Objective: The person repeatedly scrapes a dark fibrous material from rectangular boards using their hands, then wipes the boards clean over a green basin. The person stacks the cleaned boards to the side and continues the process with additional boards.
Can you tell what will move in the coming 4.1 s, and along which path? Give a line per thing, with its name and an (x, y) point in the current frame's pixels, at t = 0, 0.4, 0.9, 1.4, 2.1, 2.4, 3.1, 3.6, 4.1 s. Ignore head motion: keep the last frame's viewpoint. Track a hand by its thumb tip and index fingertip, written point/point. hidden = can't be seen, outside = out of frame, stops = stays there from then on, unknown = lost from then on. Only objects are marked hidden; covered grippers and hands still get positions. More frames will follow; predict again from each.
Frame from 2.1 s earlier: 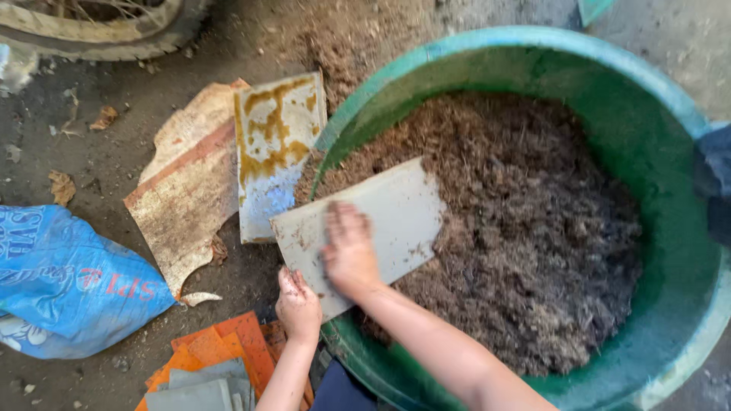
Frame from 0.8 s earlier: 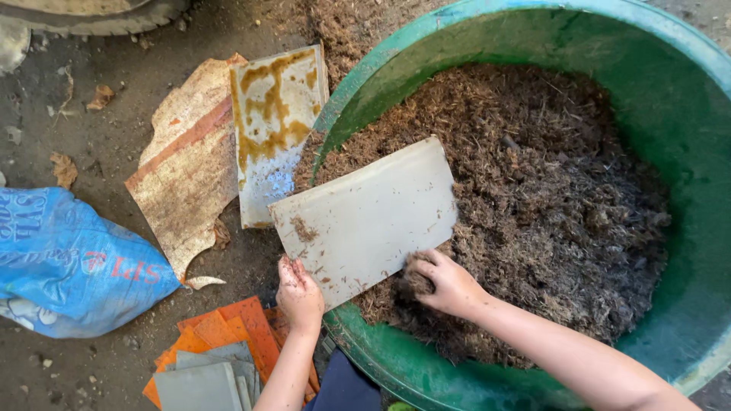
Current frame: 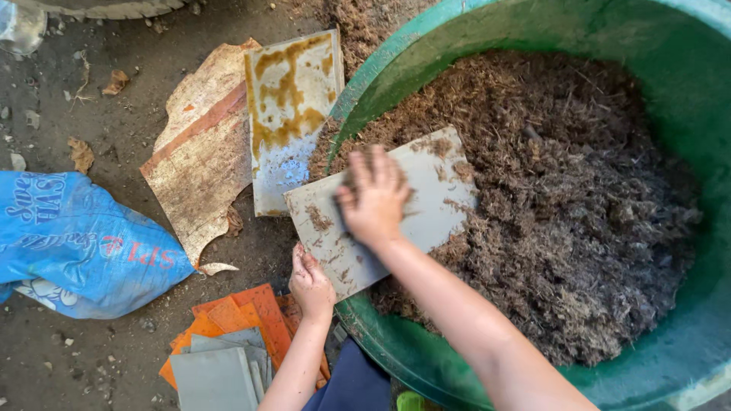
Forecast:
pale gray rectangular board: (383, 211) (375, 211) (364, 218) (384, 224) (354, 228) (357, 224) (368, 211) (381, 143) (309, 282)
handful of dark brown fiber: (368, 183) (428, 219) (396, 137) (382, 156) (361, 187) (422, 126) hidden hidden hidden
left hand: (307, 254)/(300, 243) (309, 252)/(300, 244) (316, 241)/(303, 227) (319, 248)/(333, 248) (286, 256)/(290, 243) (302, 247)/(299, 234) (329, 214)/(320, 199) (321, 130)/(283, 86) (256, 219)/(219, 176)
right hand: (339, 187)/(355, 153) (395, 225)/(401, 191) (407, 153)/(390, 131) (516, 188)/(541, 145) (355, 236)/(354, 196) (418, 155)/(419, 137) (444, 185)/(444, 163) (539, 200)/(527, 153) (591, 259)/(596, 201)

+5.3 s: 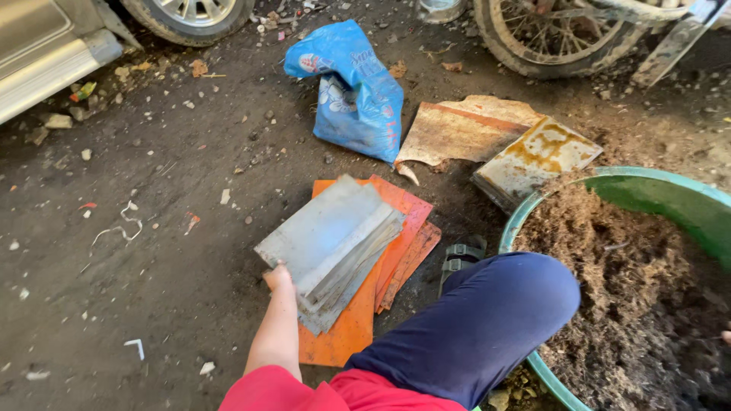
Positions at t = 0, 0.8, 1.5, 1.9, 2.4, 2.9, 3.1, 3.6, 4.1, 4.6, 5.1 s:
pale gray rectangular board: (322, 232) (420, 190) stops
rectangular board with brown stains: (537, 162) (530, 166) (528, 163) (501, 127) (528, 192) (526, 246) (518, 252) (508, 248) (522, 259) (516, 258) (528, 266)
handful of dark brown fiber: hidden hidden hidden hidden hidden (566, 263) (532, 234) (573, 268) (603, 272) (529, 264) (637, 326)
left hand: (281, 249)/(269, 266) (481, 177)/(476, 178) (480, 162)/(481, 162) (453, 106)/(454, 98) (516, 118)/(513, 125) (513, 195)/(508, 170) (497, 202)/(495, 185) (495, 207)/(492, 192) (496, 211)/(497, 194) (491, 212)/(493, 194) (491, 214)/(496, 194)
right hand: (662, 321)/(679, 313) (531, 314)/(556, 280) (502, 315)/(532, 278) (506, 309)/(533, 273) (533, 310)/(535, 288) (539, 259)/(582, 258) (503, 228)/(517, 218) (556, 264)/(564, 259) (585, 267)/(595, 261) (515, 261)/(528, 252) (602, 325)/(599, 296)

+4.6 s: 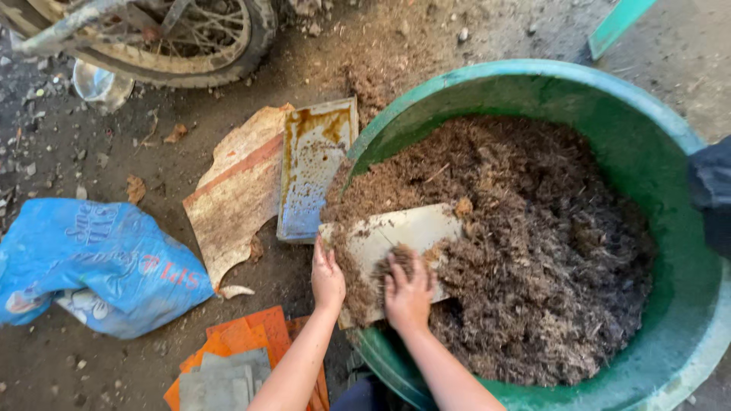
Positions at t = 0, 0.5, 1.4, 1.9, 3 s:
rectangular board with brown stains: (391, 263) (405, 262) (409, 260) stops
handful of dark brown fiber: (403, 263) (527, 217) (439, 249) hidden (500, 210)
left hand: (331, 250)/(317, 230) (333, 252)/(318, 230) (352, 246)/(333, 224) (353, 244)/(333, 223) (356, 253)/(338, 228)
right hand: (390, 274)/(393, 252) (505, 241)/(481, 216) (408, 266)/(412, 245) (523, 267)/(506, 242) (476, 223)/(481, 201)

